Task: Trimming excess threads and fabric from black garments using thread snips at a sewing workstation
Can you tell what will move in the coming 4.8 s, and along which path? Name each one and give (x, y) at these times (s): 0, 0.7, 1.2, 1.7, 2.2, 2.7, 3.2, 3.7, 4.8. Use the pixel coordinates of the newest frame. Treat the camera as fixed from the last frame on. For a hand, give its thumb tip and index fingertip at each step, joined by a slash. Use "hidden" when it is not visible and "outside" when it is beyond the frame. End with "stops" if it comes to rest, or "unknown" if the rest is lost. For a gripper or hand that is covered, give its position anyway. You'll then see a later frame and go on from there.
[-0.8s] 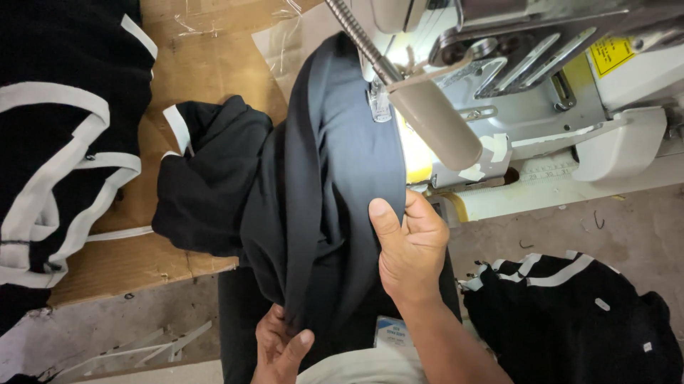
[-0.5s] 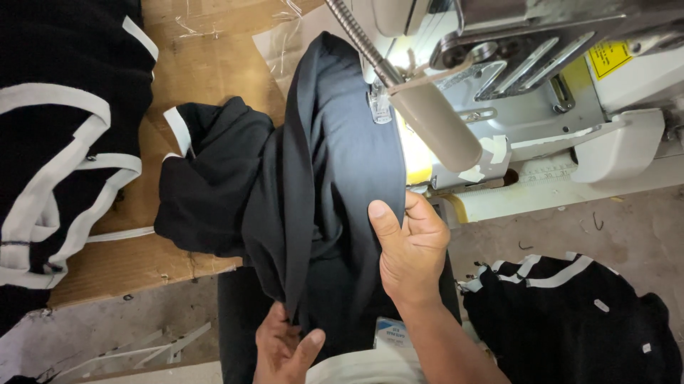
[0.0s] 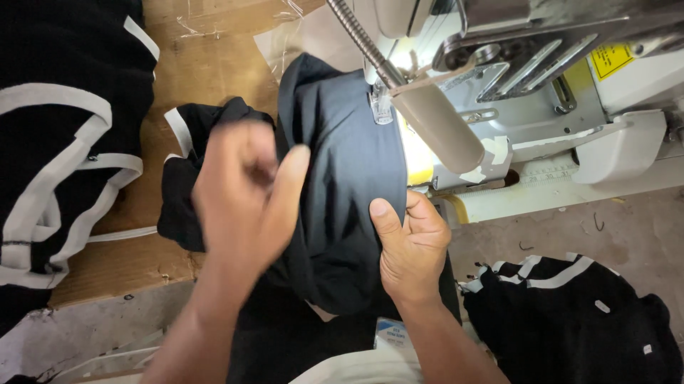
black garment with white trim: (315, 187) (270, 141) (296, 214) (300, 202) (304, 205) (305, 197) (305, 197) (304, 203) (311, 157)
left hand: (293, 158)/(265, 155) (87, 92)/(79, 84) (198, 335)/(199, 332) (263, 339)/(268, 352) (276, 340)/(281, 350) (281, 341)/(289, 352) (280, 356)/(290, 370) (280, 358)/(289, 372) (224, 89)/(216, 83)
right hand: (375, 203)/(379, 191) (373, 204)/(376, 189) (380, 206)/(380, 198) (395, 203)/(381, 195) (399, 212)/(383, 197) (379, 212)/(370, 213) (390, 210)/(379, 213) (385, 215)/(387, 230) (382, 203)/(385, 190)

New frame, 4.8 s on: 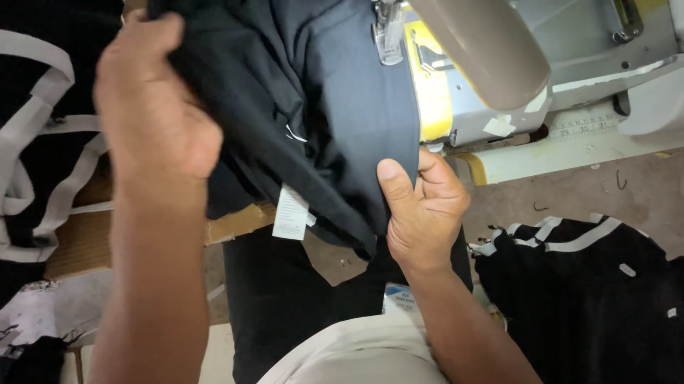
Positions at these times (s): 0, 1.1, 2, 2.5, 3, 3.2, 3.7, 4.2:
black garment with white trim: (299, 112) (292, 174) (299, 159) (294, 152) (302, 132) (307, 119) (335, 110) (348, 149)
left hand: (185, 26)/(173, 17) (185, 311)/(204, 277) (310, 296)/(305, 288) (297, 293)/(250, 276) (305, 182)/(279, 152) (301, 137)/(274, 84) (326, 116)/(320, 94) (347, 106)/(345, 89)
right hand: (385, 165)/(390, 150) (381, 166)/(391, 153) (371, 181)/(382, 164) (372, 179)/(382, 165) (376, 199)/(373, 187) (379, 197)/(370, 196) (377, 182)/(374, 171) (384, 179)/(382, 169)

